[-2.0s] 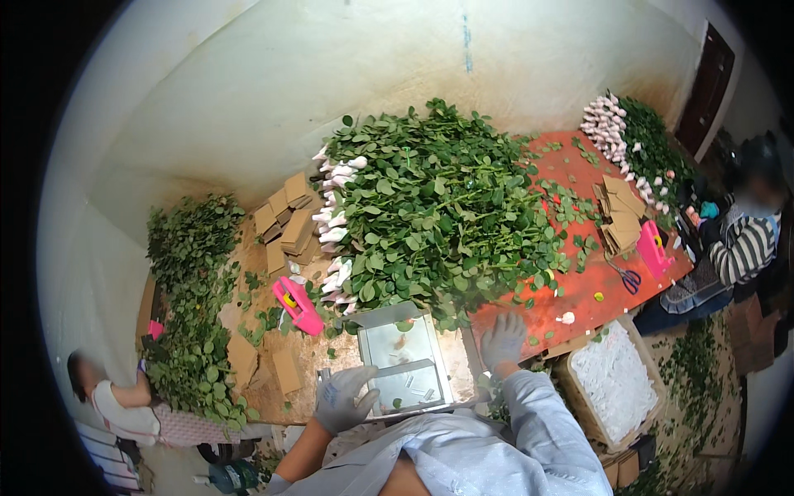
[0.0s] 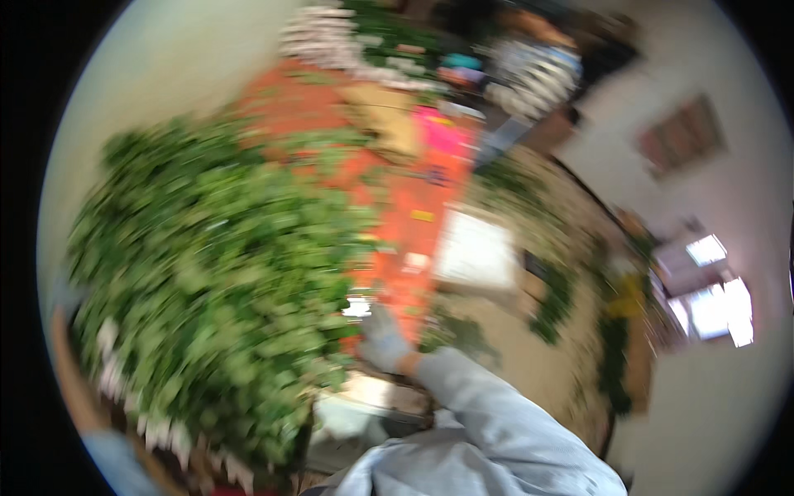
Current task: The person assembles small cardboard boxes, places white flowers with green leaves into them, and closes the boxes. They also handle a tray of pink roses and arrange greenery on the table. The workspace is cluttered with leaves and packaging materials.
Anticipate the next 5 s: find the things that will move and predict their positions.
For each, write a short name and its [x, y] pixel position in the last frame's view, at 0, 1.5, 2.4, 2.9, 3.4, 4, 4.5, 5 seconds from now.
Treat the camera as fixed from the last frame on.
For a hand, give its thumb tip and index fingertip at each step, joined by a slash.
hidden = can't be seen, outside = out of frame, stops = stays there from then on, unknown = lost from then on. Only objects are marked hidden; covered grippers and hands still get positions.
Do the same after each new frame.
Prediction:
green plastic tie string: hidden [122, 240] [92, 251] [113, 258] [113, 258] [113, 258] [107, 267] [93, 255]

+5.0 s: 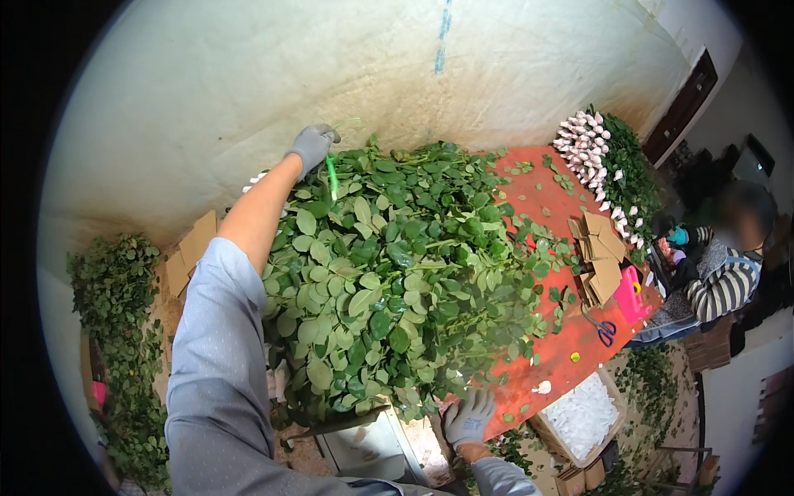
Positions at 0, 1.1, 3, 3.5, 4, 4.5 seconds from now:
green plastic tie string: [331, 175] [471, 480] hidden hidden hidden hidden
bunch of leafy roses with white-sleeved buds: hidden hidden [356, 168] [286, 66] [378, 176] [378, 177]
left hand: [332, 141]/[336, 144] [500, 489]/[503, 480] [303, 171]/[303, 159] [225, 71]/[241, 53] [333, 203]/[333, 179] [326, 221]/[327, 206]
right hand: [454, 407]/[473, 389] [448, 455]/[471, 425] [501, 400]/[526, 418] stops

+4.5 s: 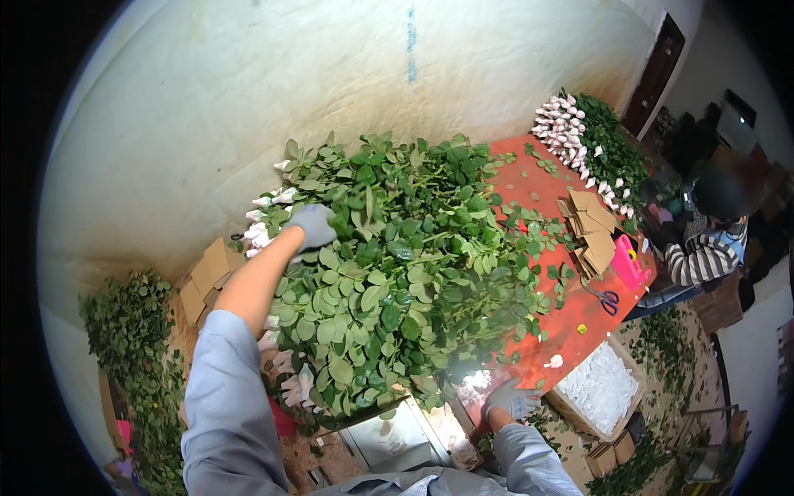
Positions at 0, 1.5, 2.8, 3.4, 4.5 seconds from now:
left hand: [330, 232]/[329, 218] [331, 194]/[336, 160] [255, 252]/[254, 224] outside outside
right hand: [519, 380]/[544, 393] [515, 385]/[542, 398] [509, 375]/[537, 390] [500, 374]/[530, 384] [503, 424]/[517, 402]

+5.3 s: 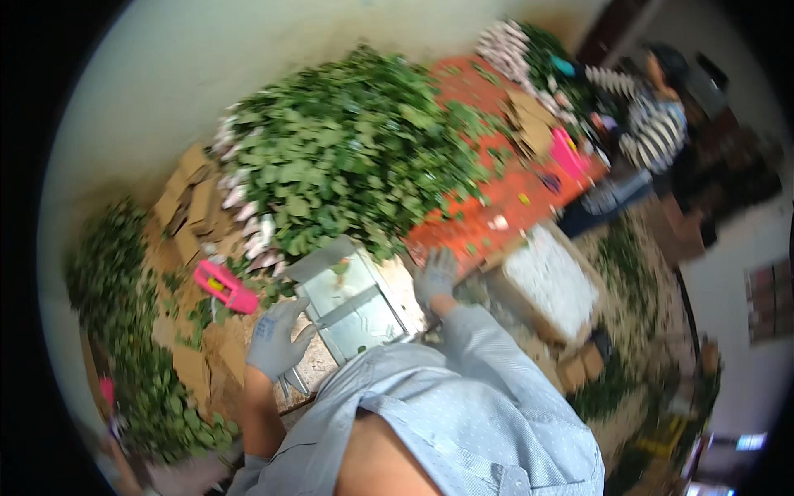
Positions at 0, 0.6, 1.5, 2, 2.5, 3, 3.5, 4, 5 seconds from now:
left hand: [314, 327]/[307, 300] [385, 351]/[382, 328] [431, 335]/[422, 306] [435, 334]/[426, 305] [430, 334]/[421, 304] [424, 337]/[416, 308] [425, 339]/[419, 308] [425, 335]/[420, 305] [468, 376]/[468, 358]
right hand: [420, 268]/[439, 249] [423, 278]/[434, 255] [468, 333]/[468, 332] [463, 350]/[463, 351] [462, 344]/[464, 345] [450, 306]/[447, 292] [442, 290]/[436, 287] [444, 285]/[440, 284] [463, 302]/[461, 299]

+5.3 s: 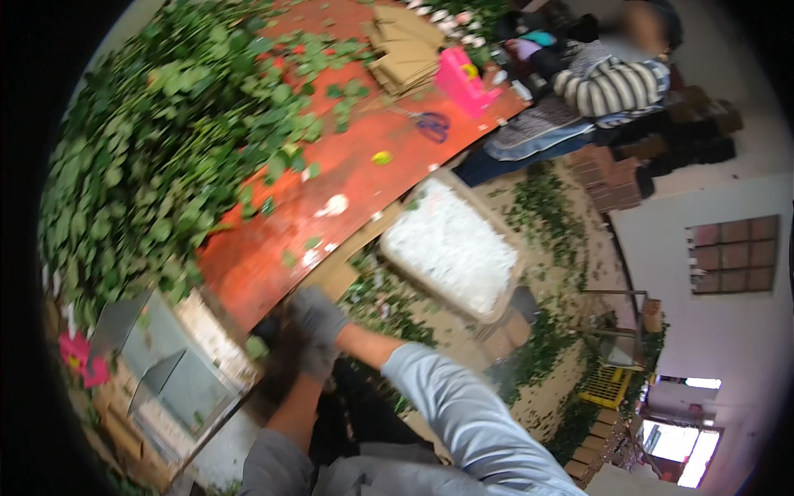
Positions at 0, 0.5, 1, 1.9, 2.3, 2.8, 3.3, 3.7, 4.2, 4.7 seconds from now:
long corrugated cardboard sheet: [333, 273] [347, 316] [471, 402] outside outside [227, 410] [88, 381] [154, 390] [110, 453] [125, 345]
left hand: [318, 328]/[332, 323] [286, 301]/[301, 292] [326, 352]/[321, 337] outside outside [201, 470]/[192, 456] [163, 421]/[147, 394] [161, 452]/[162, 417] unknown
right hand: [299, 314]/[300, 313] [380, 374]/[374, 366] [449, 411]/[450, 406] outside [433, 474]/[419, 484] [494, 201]/[488, 178] unknown

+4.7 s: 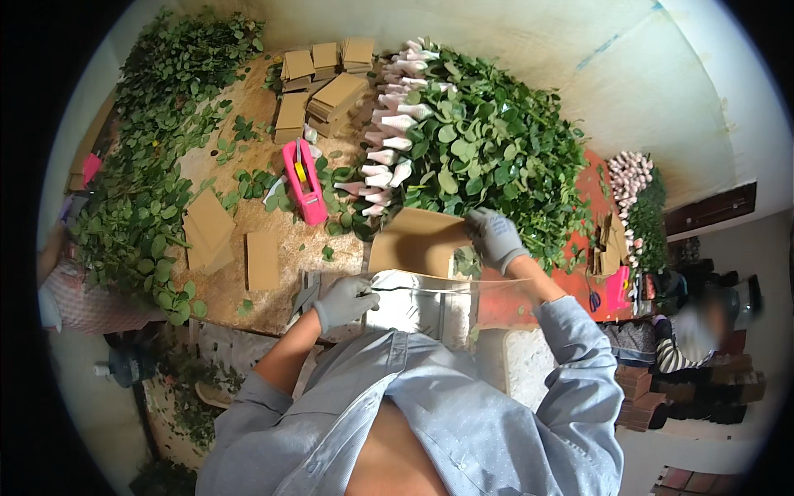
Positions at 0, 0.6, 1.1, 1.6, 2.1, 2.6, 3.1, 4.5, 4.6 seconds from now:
long corrugated cardboard sheet: [424, 254] [408, 284] [401, 284] [413, 268] [422, 267] [414, 285] [406, 282] [414, 268] [415, 269]
left hand: [376, 297]/[380, 299] [360, 308]/[368, 298] [365, 311]/[367, 301] [387, 306]/[383, 291] [410, 308]/[407, 301] [395, 327]/[397, 313] [342, 310]/[347, 304] [422, 326]/[417, 318] [423, 328]/[417, 318]
right hand: [470, 229]/[468, 223] [411, 287]/[400, 275] [394, 279]/[382, 263] [394, 273]/[383, 260] [400, 277]/[389, 260] [395, 283]/[385, 260] [390, 307]/[381, 271] [389, 291]/[385, 258] [389, 291]/[385, 258]

